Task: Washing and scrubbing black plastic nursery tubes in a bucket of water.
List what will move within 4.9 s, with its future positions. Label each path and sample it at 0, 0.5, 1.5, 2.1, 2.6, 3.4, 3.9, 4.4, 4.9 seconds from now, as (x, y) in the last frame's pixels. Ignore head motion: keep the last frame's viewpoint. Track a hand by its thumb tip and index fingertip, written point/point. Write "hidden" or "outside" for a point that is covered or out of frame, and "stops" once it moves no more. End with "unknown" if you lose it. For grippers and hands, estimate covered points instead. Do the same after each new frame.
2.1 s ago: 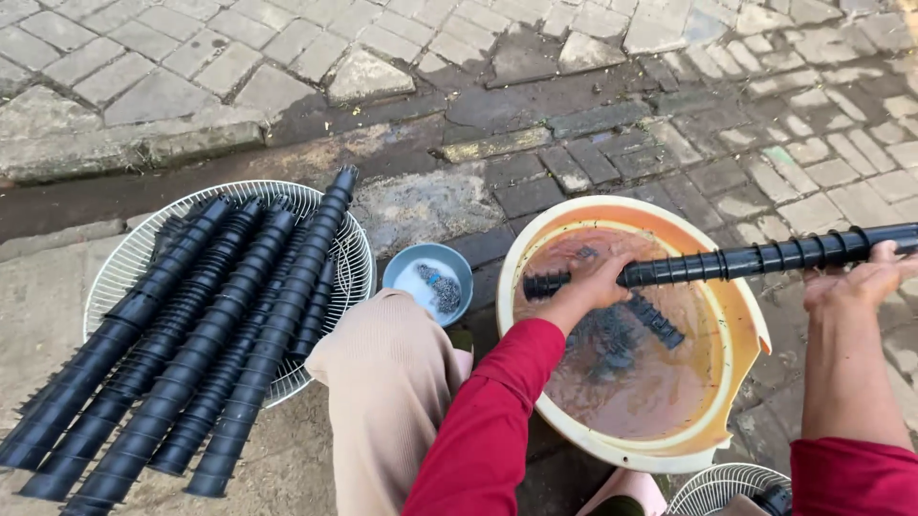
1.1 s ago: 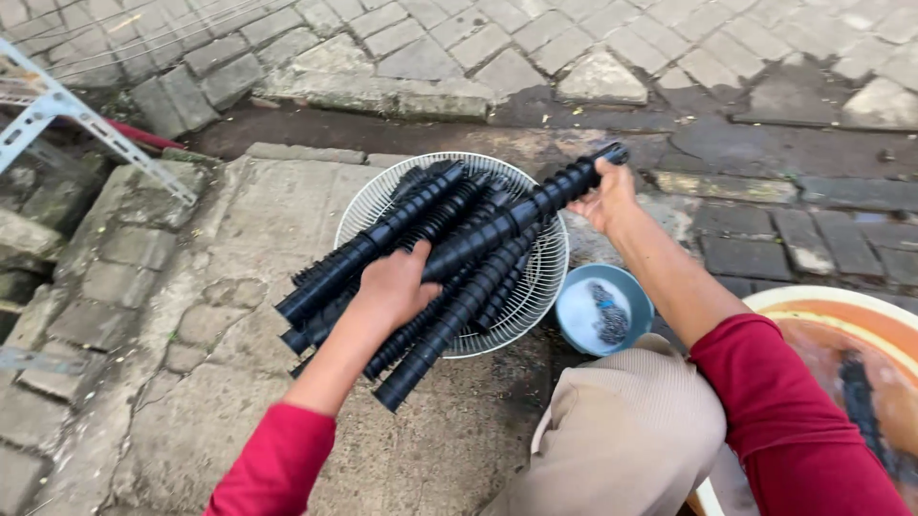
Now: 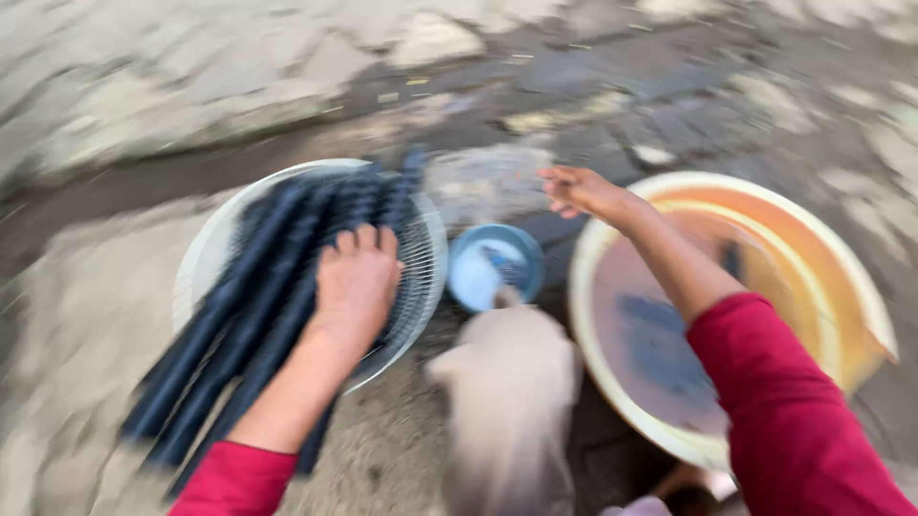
short stack of black nursery pots: (728, 300) (728, 300) (698, 379) (701, 379) (694, 383) (618, 343) (666, 341) (664, 352) (763, 315)
ribbed stack of black nursery pots: hidden hidden hidden hidden hidden (612, 363) (699, 339) (698, 359) (820, 309)
left hand: (398, 270)/(379, 240) (748, 335)/(741, 317) (670, 313)/(688, 327) (713, 344)/(710, 353) (712, 357)/(705, 361) (625, 295)/(602, 304) (666, 294)/(672, 311) (680, 310)/(661, 320) (786, 283)/(769, 282)
right hand: (551, 192)/(544, 177) (772, 356)/(788, 350) (705, 360)/(693, 351) (726, 366)/(748, 361) (795, 337)/(811, 330) (608, 365)/(603, 368) (677, 360)/(694, 330) (686, 362)/(695, 353) (779, 331)/(823, 302)

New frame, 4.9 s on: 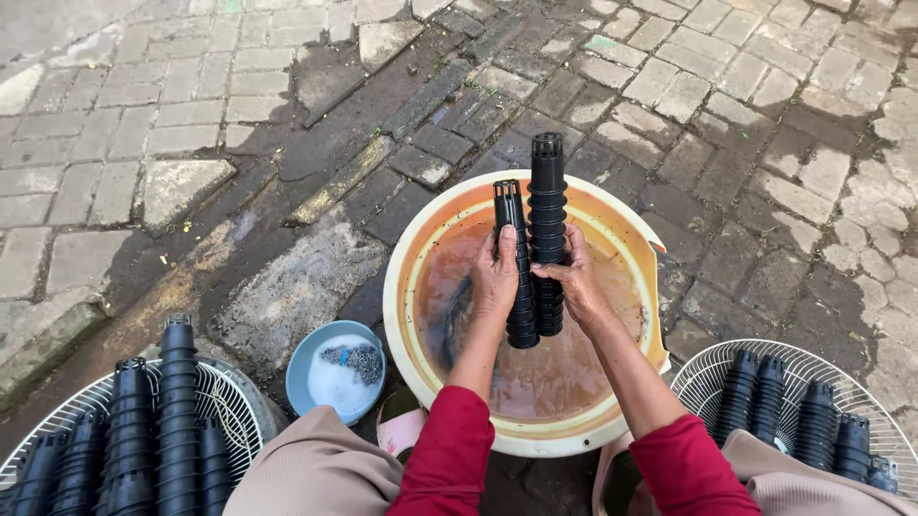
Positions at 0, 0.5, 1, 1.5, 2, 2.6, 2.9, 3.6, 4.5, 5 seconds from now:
short stack of black nursery pots: (515, 264) (518, 224) (513, 228) (489, 316) (516, 283) (515, 186) (521, 190) (21, 335) hidden hidden
ribbed stack of black nursery pots: (546, 234) (561, 194) (554, 199) (530, 297) (551, 265) (565, 168) (562, 161) (102, 325) hidden hidden
left hand: (510, 231)/(512, 232) (519, 186)/(527, 188) (518, 195)/(519, 193) (511, 291)/(473, 285) (538, 275)/(506, 258) (543, 193)/(526, 165) (546, 184)/(522, 147) (70, 342)/(13, 331) (131, 431)/(99, 428) (530, 245)/(527, 224)
right hand: (533, 269)/(547, 226) (536, 238)/(560, 189) (530, 240)/(553, 192) (521, 312)/(541, 288) (538, 290)/(553, 260) (536, 214)/(560, 166) (540, 209)/(566, 157) (74, 358)/(94, 349) (133, 438)/(154, 434) (567, 279)/(550, 272)

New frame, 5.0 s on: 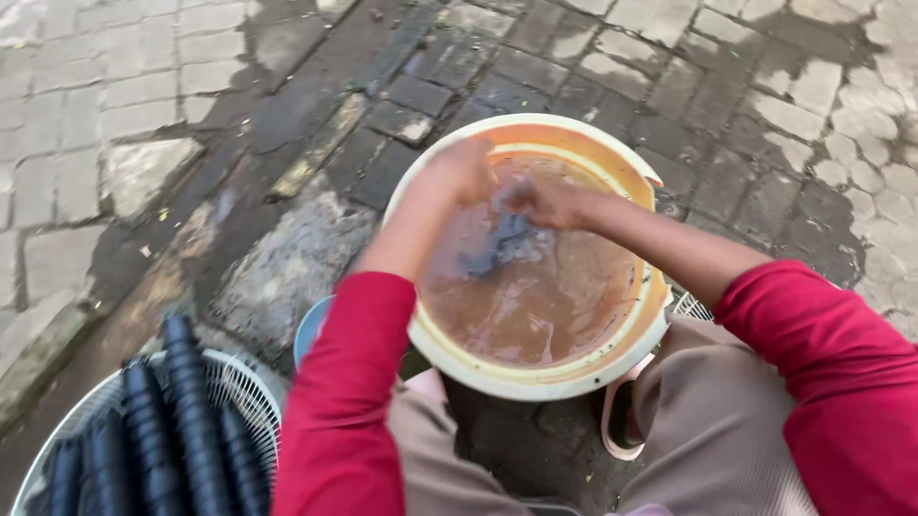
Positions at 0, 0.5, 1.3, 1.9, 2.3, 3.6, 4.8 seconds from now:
dark green scouring pad: (502, 244) (526, 236) (536, 265) (490, 244) (500, 258) hidden hidden
stack of black nursery pots: (718, 321) (718, 321) (718, 321) (718, 321) (718, 321) (718, 321) (712, 377)
stack of black nursery pots: (741, 325) (741, 325) (741, 325) (741, 325) (741, 325) (741, 325) (859, 346)
left hand: (488, 182)/(484, 161) (539, 260)/(540, 237) (544, 236)/(539, 248) (480, 226)/(501, 223) (498, 225)/(509, 230) (458, 195)/(438, 187) (726, 369)/(704, 357)
right hand: (532, 216)/(515, 211) (647, 180)/(654, 132) (535, 250)/(520, 266) (486, 280)/(462, 249) (510, 254)/(505, 234) (815, 382)/(813, 369) (753, 371)/(765, 374)

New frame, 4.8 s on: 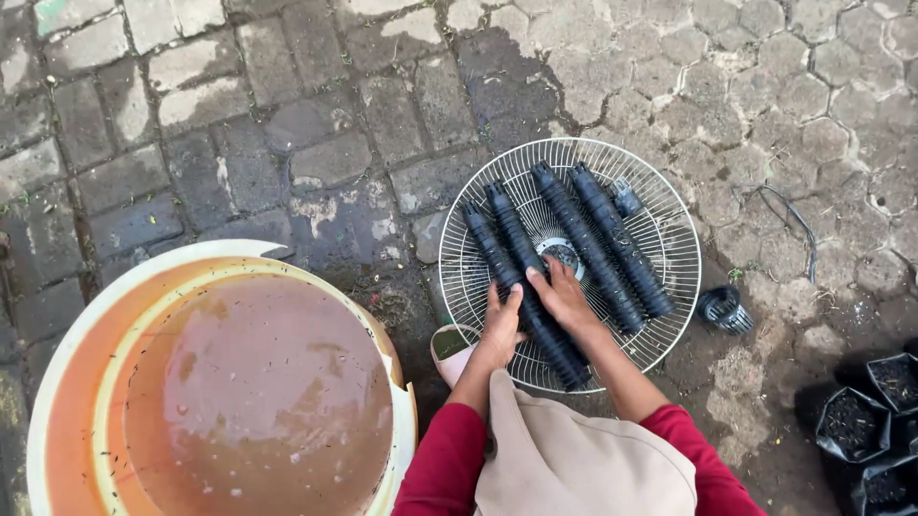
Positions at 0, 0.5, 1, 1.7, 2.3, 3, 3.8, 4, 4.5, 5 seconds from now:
stack of black nursery pots: (519, 294) (521, 304) (458, 271) (228, 454) (214, 432) (218, 408) (236, 416) stops
stack of black nursery pots: (531, 269) (537, 283) (486, 237) (268, 396) (228, 400) (264, 359) (279, 406) stops
stack of black nursery pots: (588, 247) (588, 247) hidden hidden hidden hidden (567, 264) (573, 277) (541, 289) (519, 292)
stack of black nursery pots: (621, 241) (621, 241) (621, 241) (621, 241) (621, 241) (621, 241) (621, 241) (621, 241) (571, 287) (548, 299)
small black slotted pot: (625, 199) (625, 199) (625, 199) (625, 199) (625, 199) (625, 199) (625, 199) (612, 227) (589, 250) (589, 250)
left hand: (517, 287)/(503, 278) (522, 290)/(481, 270) (481, 253)/(427, 222) (261, 407)/(199, 406) (246, 393)/(200, 398) (269, 367)/(234, 366) (518, 268)/(508, 248) (546, 299)/(534, 286) (550, 299)/(535, 291) (535, 318)/(520, 303)
right hand: (533, 273)/(550, 254) (536, 278)/(538, 253) (498, 229)/(499, 193) (276, 376)/(274, 346) (240, 386)/(241, 336) (296, 366)/(286, 345) (569, 244)/(558, 229) (613, 250)/(630, 225) (577, 331)/(595, 291) (557, 335)/(591, 272)

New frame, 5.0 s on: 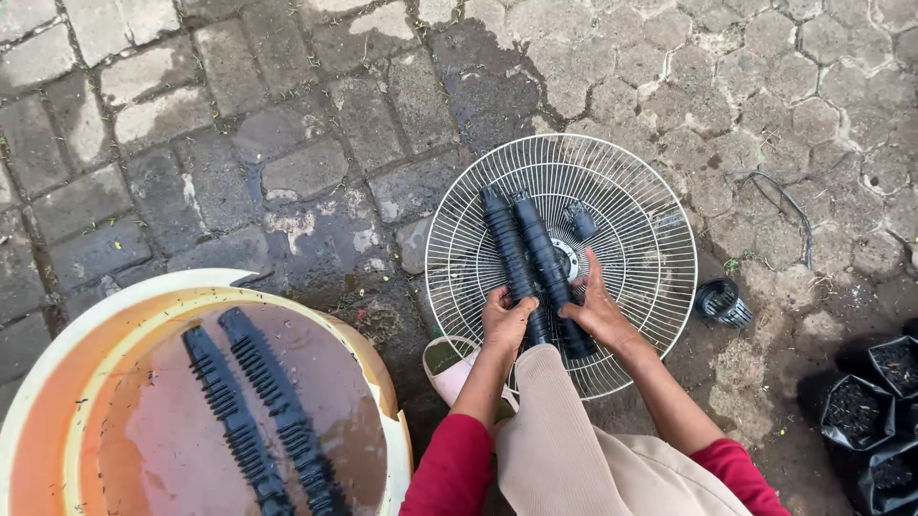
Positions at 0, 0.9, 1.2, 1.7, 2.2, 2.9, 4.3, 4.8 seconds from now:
stack of black nursery pots: (516, 272) (512, 271) (511, 274) (471, 241) (187, 508) (235, 468) hidden hidden
stack of black nursery pots: (552, 275) (550, 273) (552, 277) (431, 336) outside outside hidden hidden
small black slotted pot: (579, 222) (579, 222) (579, 222) (579, 222) (579, 222) (579, 222) (590, 236) (482, 208)
left hand: (536, 298)/(518, 283) (531, 304)/(494, 271) (530, 307)/(491, 278) (489, 285)/(444, 245) (203, 507)/(153, 485) (254, 454)/(217, 469) (375, 318)/(353, 286) (250, 432)/(222, 418)
right hand: (560, 313)/(592, 246) (552, 305)/(562, 229) (560, 304)/(570, 232) (545, 279)/(524, 201) (262, 489)/(226, 400) (264, 466)/(247, 394) (597, 249)/(593, 211) (470, 244)/(487, 174)

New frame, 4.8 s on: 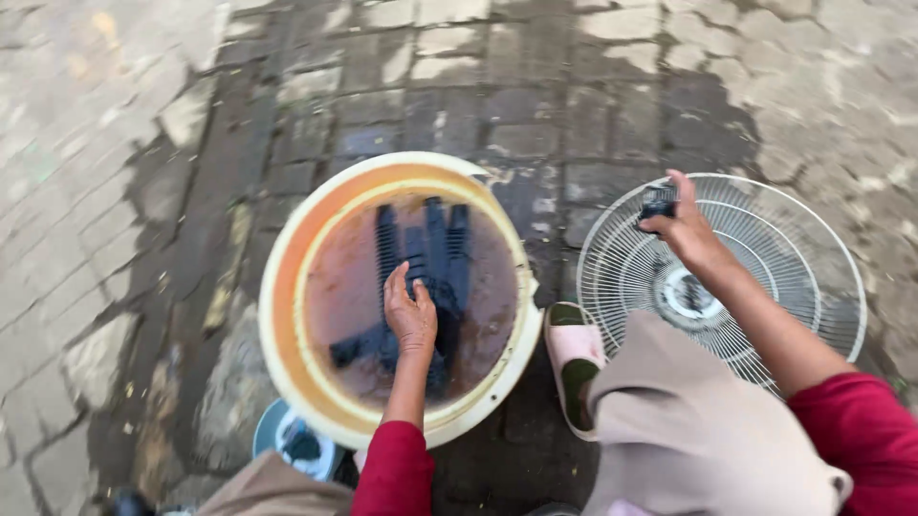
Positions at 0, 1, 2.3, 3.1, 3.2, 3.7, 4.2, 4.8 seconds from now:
dark green scouring pad: (301, 446) (301, 446) (296, 427) (296, 413) (309, 418) (326, 408) (224, 444) (286, 342)
small black slotted pot: (658, 205) (415, 301) (405, 286) (399, 296) (394, 298) (407, 291) (408, 289) (399, 314)
left hand: (418, 280)/(407, 260) (370, 319)/(386, 313) (368, 306)/(366, 316) (362, 315)/(367, 325) (361, 318)/(365, 328) (363, 313)/(364, 324) (380, 304)/(381, 314) (377, 306)/(379, 313)
right hand: (645, 216)/(681, 172) (395, 316)/(392, 302) (321, 436)/(293, 444) (268, 411)/(282, 412) (284, 411)/(309, 407) (337, 411)/(323, 402) (227, 435)/(209, 444) (263, 318)/(266, 328)

